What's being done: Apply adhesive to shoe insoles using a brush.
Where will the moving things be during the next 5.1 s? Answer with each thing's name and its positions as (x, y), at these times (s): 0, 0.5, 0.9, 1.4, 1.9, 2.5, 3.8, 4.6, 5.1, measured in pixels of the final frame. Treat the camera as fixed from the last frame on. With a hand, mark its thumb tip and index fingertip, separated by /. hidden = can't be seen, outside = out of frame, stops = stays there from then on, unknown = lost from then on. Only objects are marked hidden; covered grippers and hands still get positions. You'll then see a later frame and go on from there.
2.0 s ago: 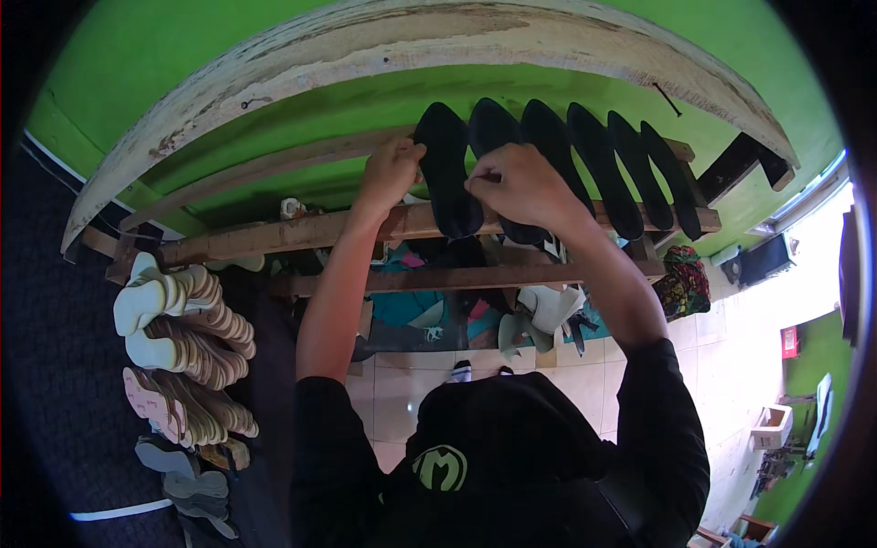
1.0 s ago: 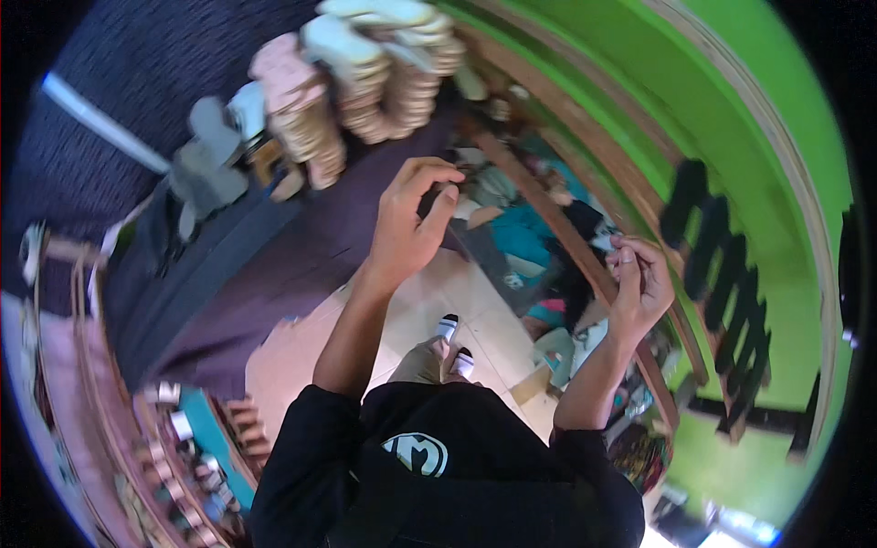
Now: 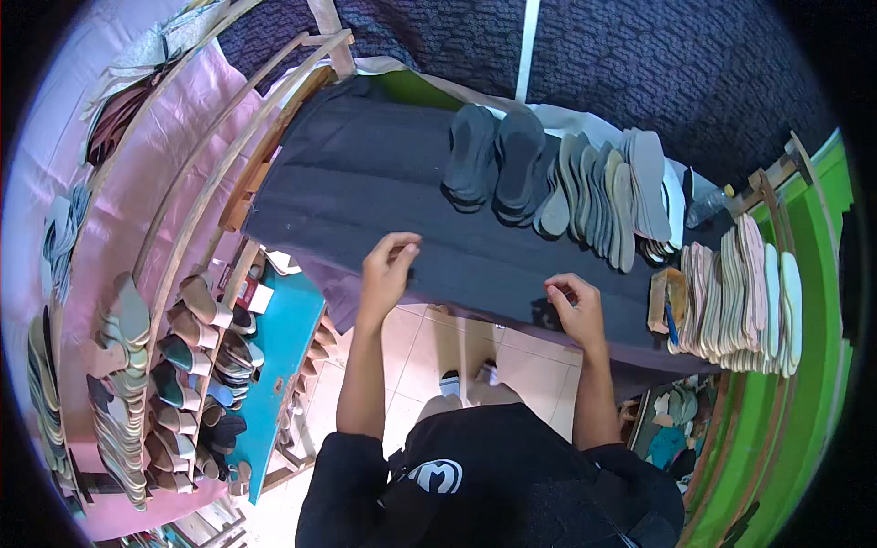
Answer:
black insole: (469, 155) (469, 155) (464, 159) (470, 157) (486, 142) (585, 189) (609, 239) (625, 250) (635, 256)
blue-handled glue brush: (671, 325) (671, 325) (671, 325) (671, 325) (671, 325) (671, 325) (689, 302) (689, 322) (690, 330)
left hand: (411, 246)/(416, 239) (439, 164)/(436, 155) (440, 160)/(439, 148) (459, 167)/(455, 149) (474, 142)/(476, 127) (559, 152)/(613, 175) (597, 206)/(626, 228) (615, 216)/(643, 239) (628, 218)/(653, 240)
right hand: (554, 287)/(551, 284) (515, 166)/(514, 160) (468, 169)/(477, 154) (470, 169)/(484, 158) (500, 157)/(518, 141) (586, 225)/(595, 222) (683, 308)/(690, 299) (687, 328)/(692, 324) (687, 333)/(693, 331)

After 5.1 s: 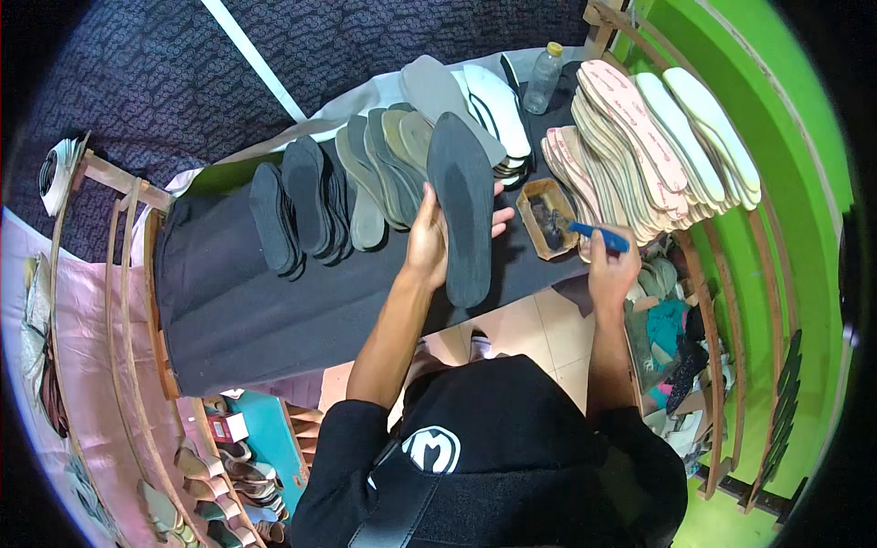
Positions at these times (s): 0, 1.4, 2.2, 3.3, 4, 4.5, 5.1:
black insole: (463, 208) (440, 161) (414, 170) (422, 167) (434, 168) (436, 170) (448, 169)
blue-handled glue brush: (591, 233) (490, 199) (461, 244) (479, 228) (479, 79) (491, 236) (504, 113)
left hand: (424, 180)/(479, 173) (392, 147)/(457, 130) (367, 151)/(425, 123) (373, 150)/(439, 130) (382, 148)/(448, 132) (392, 144)/(456, 133) (395, 144)/(464, 134)
right hand: (592, 235)/(598, 228) (503, 221)/(495, 202) (492, 266)/(476, 251) (499, 247)/(488, 236) (487, 105)/(479, 83) (500, 251)/(496, 237) (510, 139)/(506, 112)

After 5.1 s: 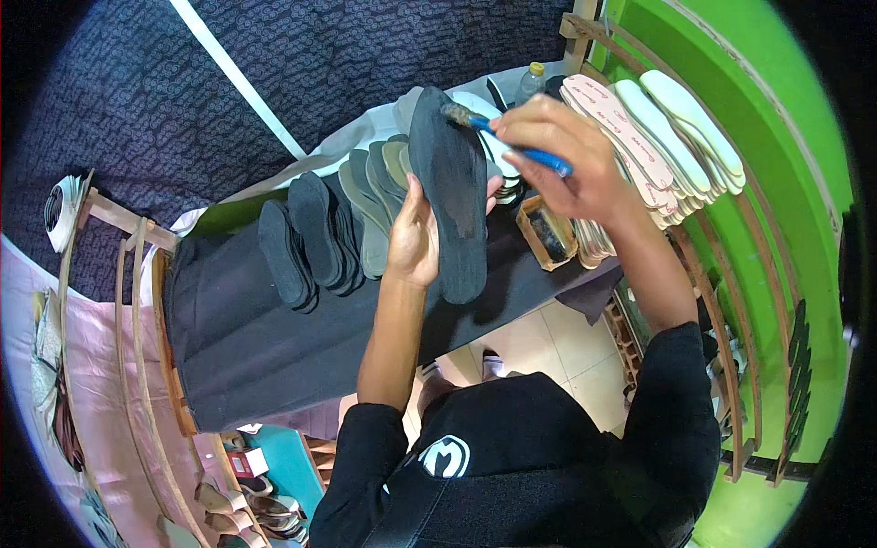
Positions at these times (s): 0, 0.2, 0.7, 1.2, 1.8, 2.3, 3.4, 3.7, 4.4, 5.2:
black insole: (454, 193) (446, 191) (455, 192) (470, 180) (456, 163) (422, 158) (436, 140) (434, 145) (428, 156) (425, 158)
blue-handled glue brush: (506, 138) (499, 213) (531, 271) (512, 181) (533, 213) (488, 263) (509, 241) (538, 234) (525, 274) (535, 254)
left hand: (403, 173)/(465, 159) (400, 173)/(455, 157) (407, 168)/(467, 152) (415, 148)/(483, 131) (402, 140)/(463, 115) (363, 136)/(422, 101) (381, 120)/(452, 97) unknown
right hand: (511, 160)/(506, 137) (520, 245)/(504, 222) (537, 279)/(536, 262) (531, 216)/(515, 192) (540, 222)/(533, 204) (514, 295)/(497, 278) (542, 280)/(520, 260) (549, 245)/(544, 231) (535, 292)/(532, 277) (533, 284)/(541, 270)

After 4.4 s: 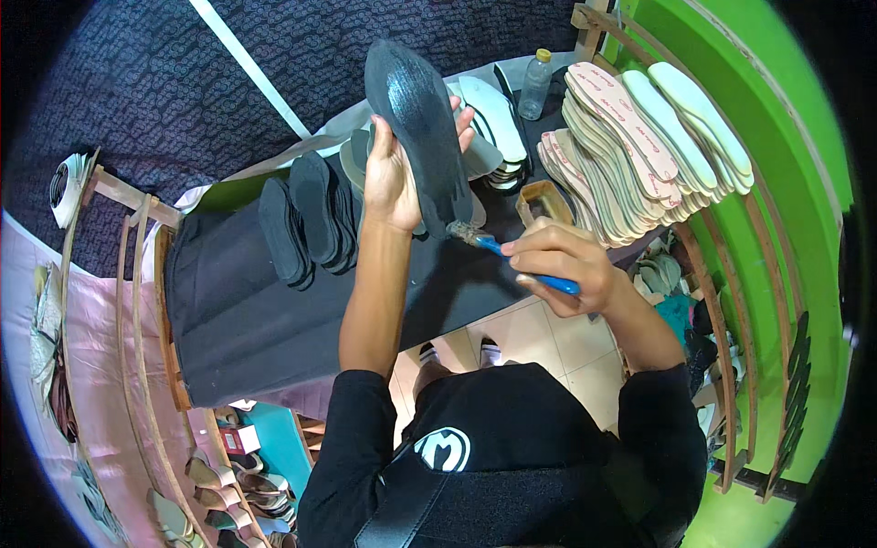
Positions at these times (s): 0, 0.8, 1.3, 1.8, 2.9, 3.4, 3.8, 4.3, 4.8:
black insole: (422, 136) (419, 137) (416, 139) (409, 139) (399, 159) (375, 160) (338, 187) (350, 223) (343, 227)
blue-handled glue brush: (513, 255) (523, 234) (522, 230) (499, 261) (542, 196) (515, 274) (439, 249) (295, 124) (335, 221)
left hand: (370, 117)/(434, 92) (363, 117)/(424, 86) (360, 122)/(417, 87) (356, 132)/(411, 93) (336, 150)/(388, 103) (311, 155)/(365, 109) (293, 188)/(355, 148) (308, 217)/(363, 185) (309, 223)/(355, 206)
right hand: (523, 275)/(519, 258) (522, 266)/(527, 250) (520, 258)/(526, 240) (503, 291)/(503, 274) (553, 219)/(553, 199) (524, 296)/(524, 271) (455, 253)/(442, 237) (302, 142)/(290, 128) (349, 228)/(337, 214)

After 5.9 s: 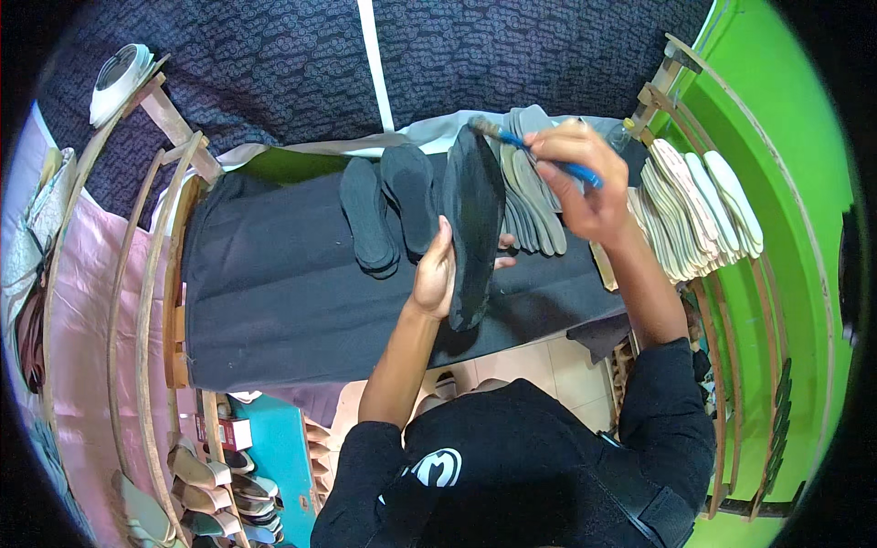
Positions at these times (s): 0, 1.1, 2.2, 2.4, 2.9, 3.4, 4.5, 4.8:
black insole: (473, 226) (525, 219) (582, 227) (567, 225) (542, 233) (553, 247) (727, 381) (765, 377)
blue-handled glue brush: (536, 151) (598, 249) (674, 201) (630, 276) (644, 271) (622, 271) stops
left hand: (438, 217)/(493, 209) (492, 206)/(542, 199) (555, 206)/(596, 202) (544, 203)/(584, 199) (514, 209)/(550, 200) (532, 218)/(567, 223) (733, 351)/(738, 366) (775, 350)/(776, 350)
right hand: (538, 172)/(536, 153) (603, 256)/(600, 245) (671, 218)/(677, 203) (632, 299)/(636, 284) (646, 279)/(649, 267) (625, 292)/(628, 276) (717, 418)/(719, 412) (759, 403)/(760, 401)

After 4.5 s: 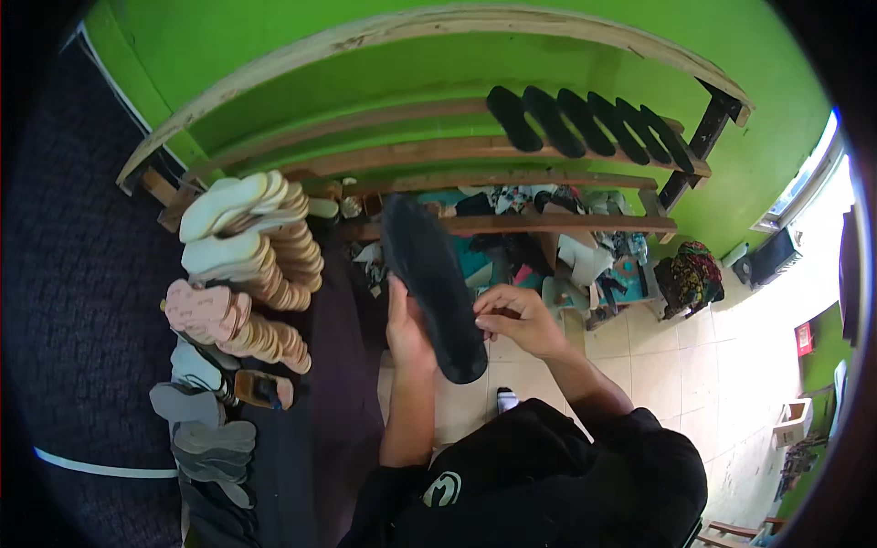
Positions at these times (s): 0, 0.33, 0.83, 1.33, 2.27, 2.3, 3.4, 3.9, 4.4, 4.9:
black insole: (434, 285) (480, 177) (467, 136) (472, 135) (476, 137) (476, 137) hidden hidden hidden hidden
left hand: (385, 281)/(422, 258) (439, 155)/(447, 146) (444, 110)/(445, 112) (449, 115)/(450, 120) (458, 126)/(454, 130) (455, 125)/(451, 130) outside outside (234, 524)/(230, 520) (235, 513)/(230, 508)
right hand: (478, 323)/(474, 311) (512, 201)/(513, 194) (491, 137)/(489, 132) (494, 137)/(495, 136) (544, 127)/(542, 122) (544, 127)/(542, 122) (310, 458)/(303, 456) (245, 504)/(240, 501) (231, 506)/(217, 493) (235, 502)/(223, 485)

